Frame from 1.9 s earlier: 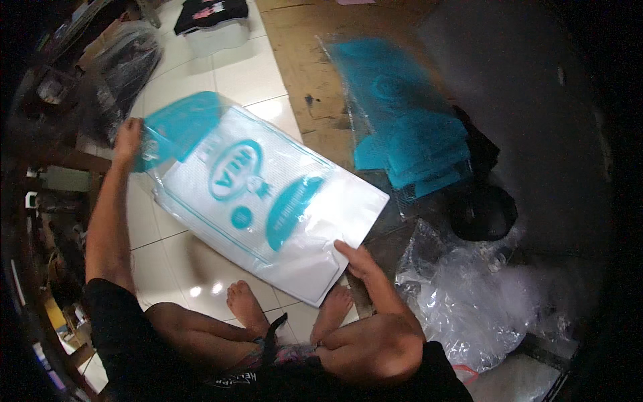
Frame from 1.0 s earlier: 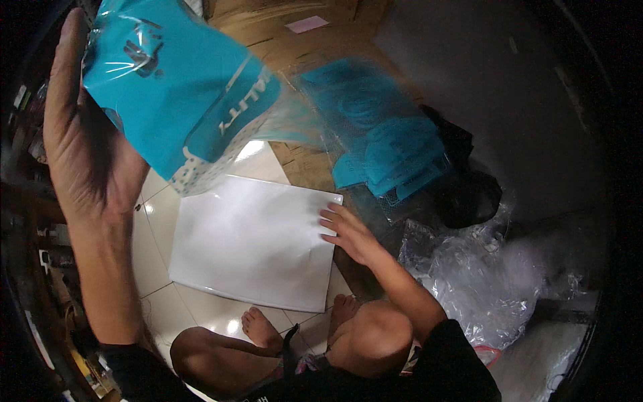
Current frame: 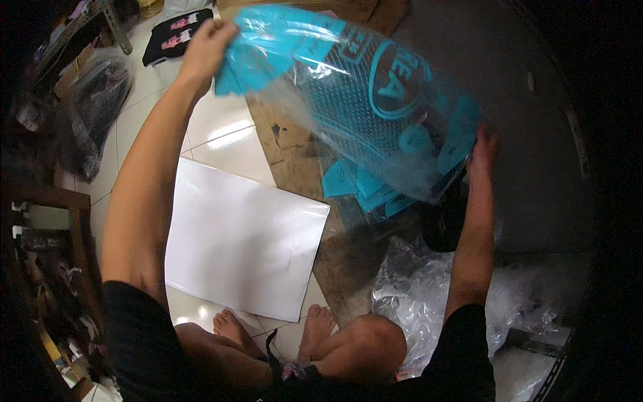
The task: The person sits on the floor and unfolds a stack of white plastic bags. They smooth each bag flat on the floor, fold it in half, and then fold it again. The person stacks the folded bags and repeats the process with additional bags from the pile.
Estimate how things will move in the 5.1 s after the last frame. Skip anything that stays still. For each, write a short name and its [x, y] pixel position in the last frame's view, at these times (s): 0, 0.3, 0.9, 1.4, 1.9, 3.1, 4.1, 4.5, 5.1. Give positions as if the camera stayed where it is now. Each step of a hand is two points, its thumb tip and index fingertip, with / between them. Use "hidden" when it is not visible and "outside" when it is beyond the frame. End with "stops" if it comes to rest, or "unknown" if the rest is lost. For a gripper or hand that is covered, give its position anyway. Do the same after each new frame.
clear plastic wrapper with teal print: [357, 95] [364, 143] [361, 132] stops
stack of white plastic bags: [241, 239] [228, 239] [229, 237] [227, 242] [226, 242] [187, 253] [206, 247] [224, 247] [225, 244]
left hand: [238, 27]/[234, 27] [174, 173]/[167, 163] [160, 229]/[146, 226] [158, 223]/[149, 217] [158, 222]/[160, 219] [164, 222]/[166, 218] [160, 224]/[166, 223] [160, 224]/[164, 218] [161, 212]/[164, 219]
right hand: [476, 128]/[479, 127] [432, 176]/[437, 172] [328, 256]/[338, 251] [305, 259]/[318, 255] [312, 257]/[320, 255] [322, 253]/[319, 253] [257, 245]/[265, 222] [306, 288]/[330, 279] [318, 255]/[324, 256]

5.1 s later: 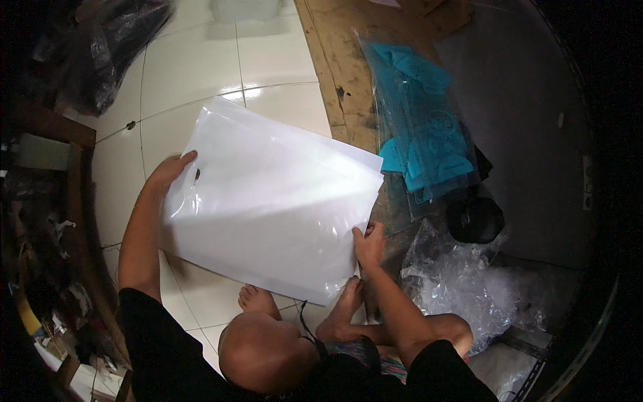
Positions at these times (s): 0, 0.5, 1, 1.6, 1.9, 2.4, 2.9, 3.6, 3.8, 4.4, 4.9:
stack of white plastic bags: [271, 201] [271, 203] [274, 198] [273, 193] [273, 193] [274, 194] [276, 196] [253, 200] [243, 200] [233, 210] [246, 195]
left hand: [198, 154]/[197, 163] [195, 158]/[197, 163] [196, 149]/[199, 163] [197, 159]/[199, 163] [195, 166]/[198, 165] [201, 175]/[204, 173] [191, 175]/[199, 178] [170, 210]/[176, 210] [167, 228]/[171, 225] [194, 249]/[200, 241] [207, 234]/[215, 231]
right hand: [361, 226]/[366, 228] [351, 244]/[353, 248] [357, 229]/[368, 227] [360, 207]/[368, 211] [355, 213]/[373, 212] [362, 187]/[382, 183] [354, 208]/[360, 205] [322, 168]/[328, 156] [322, 158]/[330, 141] [233, 208]/[237, 184] [214, 252]/[214, 229]

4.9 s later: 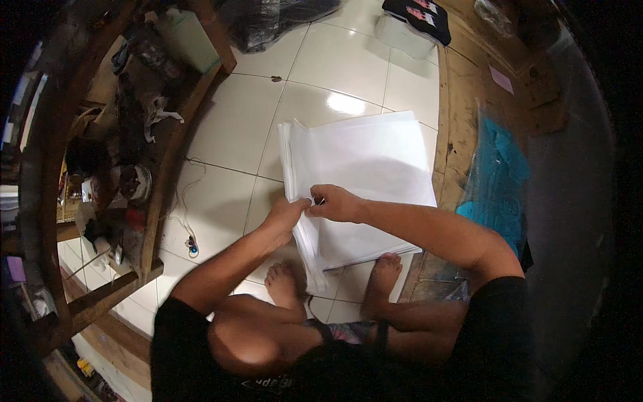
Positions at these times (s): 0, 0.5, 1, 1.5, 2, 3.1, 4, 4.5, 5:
stack of white plastic bags: [357, 188] [369, 191] [370, 189] stops
left hand: [309, 200]/[312, 202] [314, 205]/[311, 203] [327, 200]/[321, 202] [324, 203]/[323, 204] [320, 205]/[318, 201] [325, 205]/[323, 205] [316, 206]/[311, 201] [316, 210]/[319, 204] [327, 207]/[318, 200]
right hand: [306, 217]/[312, 201] [321, 202]/[318, 203] [328, 200]/[323, 194] [342, 193]/[335, 193] [339, 195]/[331, 199] [322, 204]/[318, 197] [339, 188]/[331, 192] [342, 187]/[333, 192] [337, 194]/[333, 200]

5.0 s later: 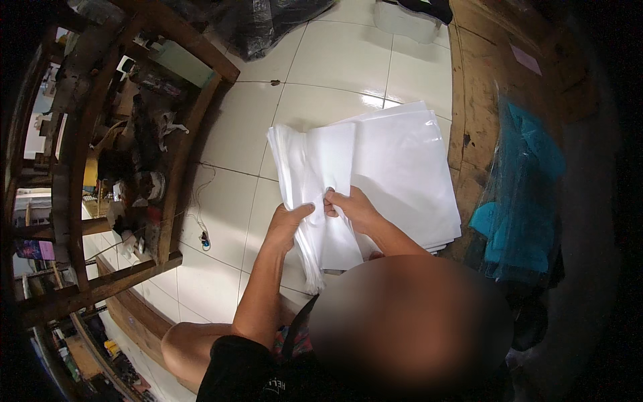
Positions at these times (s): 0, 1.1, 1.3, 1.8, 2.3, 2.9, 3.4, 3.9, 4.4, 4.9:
left hand: [314, 206]/[311, 199] [304, 212]/[313, 205] [311, 209]/[310, 204] [318, 209]/[315, 200] [314, 210]/[316, 203] [308, 207]/[308, 200] [301, 208]/[308, 201] [310, 206]/[311, 202] stops
right hand: [327, 193]/[325, 199] [338, 192]/[331, 198] [315, 200]/[316, 202] [319, 194]/[317, 197] [317, 195]/[319, 193] [324, 192]/[321, 189] [331, 187]/[326, 192] [325, 193]/[322, 193] [310, 200]/[313, 196] [326, 191]/[321, 194]

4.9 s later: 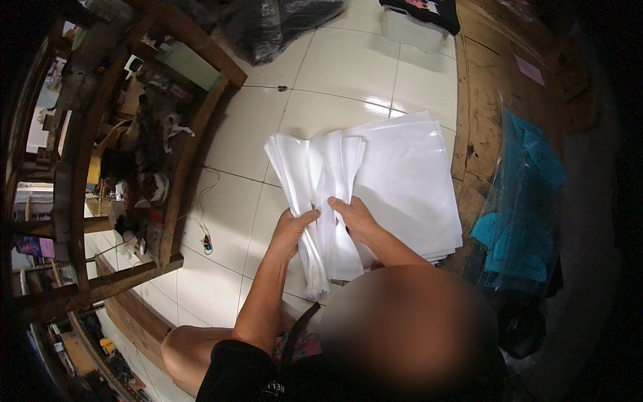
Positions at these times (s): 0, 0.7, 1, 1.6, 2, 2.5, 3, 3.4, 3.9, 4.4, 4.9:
right hand: [331, 199]/[326, 201] [333, 197]/[328, 198] [322, 204]/[323, 204] [328, 200]/[327, 203] [335, 195]/[330, 201] [334, 196]/[328, 199] [332, 197]/[329, 202] [319, 206]/[318, 205] [315, 205]/[316, 204] [320, 203]/[320, 201] [336, 190]/[332, 202]

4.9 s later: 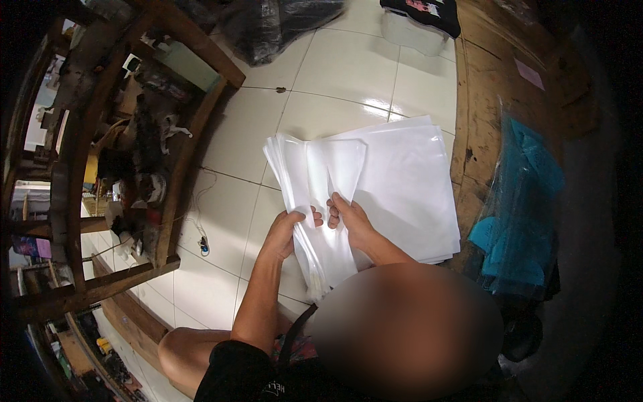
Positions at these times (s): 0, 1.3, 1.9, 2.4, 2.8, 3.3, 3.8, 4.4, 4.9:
left hand: [305, 213]/[314, 210] [312, 218]/[314, 213] [318, 214]/[317, 211] [318, 213]/[315, 210] [308, 213]/[313, 209] [310, 214]/[313, 211] [308, 215]/[313, 212] [308, 212]/[314, 208] [312, 216]/[313, 211]
right hand: [334, 194]/[330, 205] [316, 206]/[321, 205] [321, 207]/[320, 207] [317, 210]/[318, 209] [332, 200]/[326, 204] stops

